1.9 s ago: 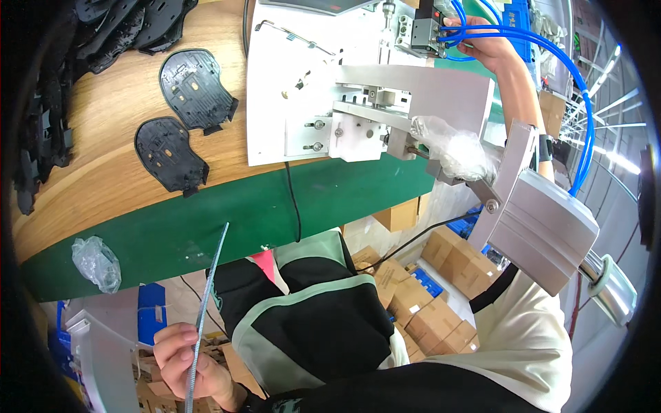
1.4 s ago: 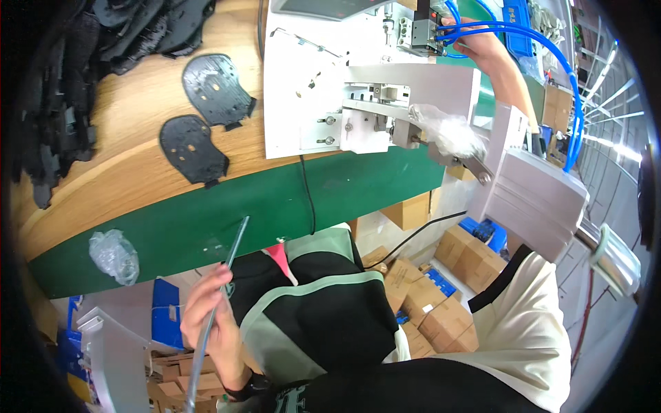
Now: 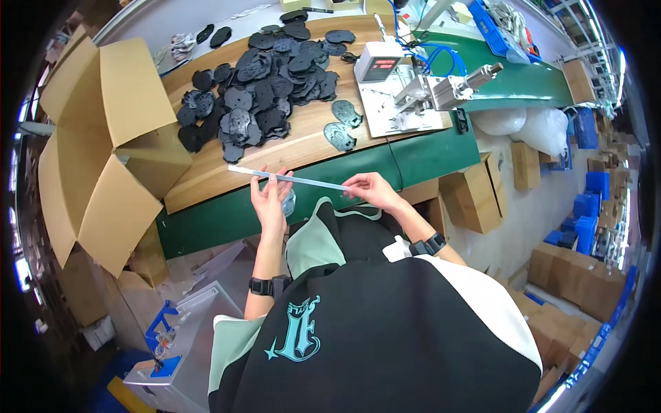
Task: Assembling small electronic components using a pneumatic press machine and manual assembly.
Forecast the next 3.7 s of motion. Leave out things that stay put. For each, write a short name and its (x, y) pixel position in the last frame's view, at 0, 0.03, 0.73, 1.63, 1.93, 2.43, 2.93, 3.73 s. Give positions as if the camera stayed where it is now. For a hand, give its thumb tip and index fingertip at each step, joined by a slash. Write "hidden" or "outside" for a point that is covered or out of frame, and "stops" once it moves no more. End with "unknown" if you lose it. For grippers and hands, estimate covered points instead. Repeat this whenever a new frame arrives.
long thin metal strip: (288, 179) (289, 180) (267, 169) (271, 159) stops
black plastic mouse base plate: (339, 136) (339, 136) (339, 136) (339, 138) (345, 159) (360, 171) (351, 174) (409, 93)
left hand: (272, 175)/(266, 168) (270, 176)/(264, 169) (236, 176)/(239, 177) (296, 259)/(297, 259) (313, 280)/(312, 283) (337, 289)/(325, 285) (330, 284)/(321, 278) (320, 275)/(315, 269)
right hand: (348, 189)/(343, 187) (349, 188)/(344, 186) (311, 155)/(309, 153) (356, 157)/(342, 141) (360, 171)/(352, 160) (370, 177)/(358, 166) (368, 181)/(361, 173) (417, 121)/(413, 113)

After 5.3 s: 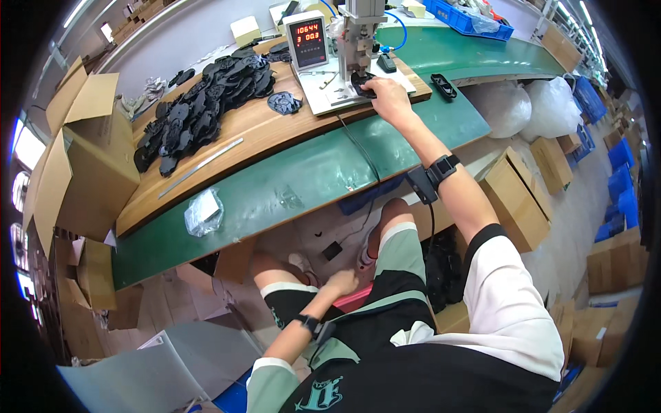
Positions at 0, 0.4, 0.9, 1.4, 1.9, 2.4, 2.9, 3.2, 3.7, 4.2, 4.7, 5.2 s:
black plastic mouse base plate: (364, 84) (370, 87) (378, 94) (375, 89) (390, 112) (394, 139) stops
small slim metal hand tool: (329, 81) (329, 81) (329, 81) (329, 81) (329, 81) (329, 81) (329, 81) (329, 81) (329, 81) (329, 81) (334, 86) (331, 94)
pink plastic stool: (354, 296) (350, 296) (356, 304) (343, 279) (348, 280) (348, 280) (349, 285) (346, 286) (347, 281) stops
left hand: (360, 279)/(355, 276) (374, 314)/(374, 321) (373, 324)/(372, 323) (368, 281)/(365, 278) (277, 292)/(280, 288) (303, 363)/(306, 362) (291, 384)/(295, 386) (288, 378)/(291, 383) (306, 136)/(311, 129) (319, 106)/(321, 95) (321, 102)/(318, 99) (320, 105)/(318, 100)
right hand: (380, 97)/(368, 88) (384, 101)/(373, 90) (393, 113)/(381, 98) (388, 106)/(377, 95) (402, 128)/(397, 115) (430, 289)/(436, 279) (421, 353)/(420, 354) (453, 368)/(452, 371) (464, 109)/(458, 103) (394, 47)/(380, 37) (390, 42)/(382, 39) (385, 43)/(381, 40)

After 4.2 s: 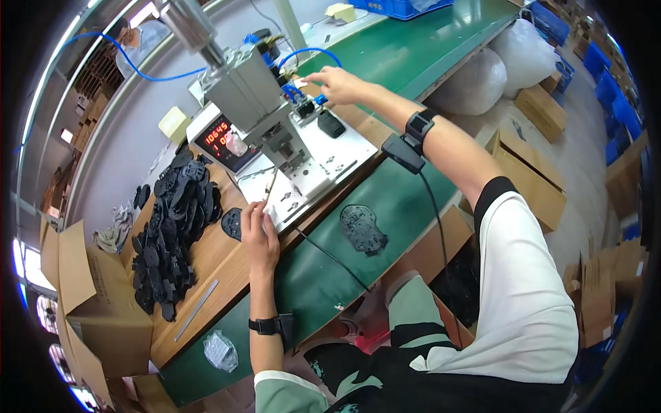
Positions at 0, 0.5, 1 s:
small slim metal hand tool: (271, 186) (269, 192) (271, 202)

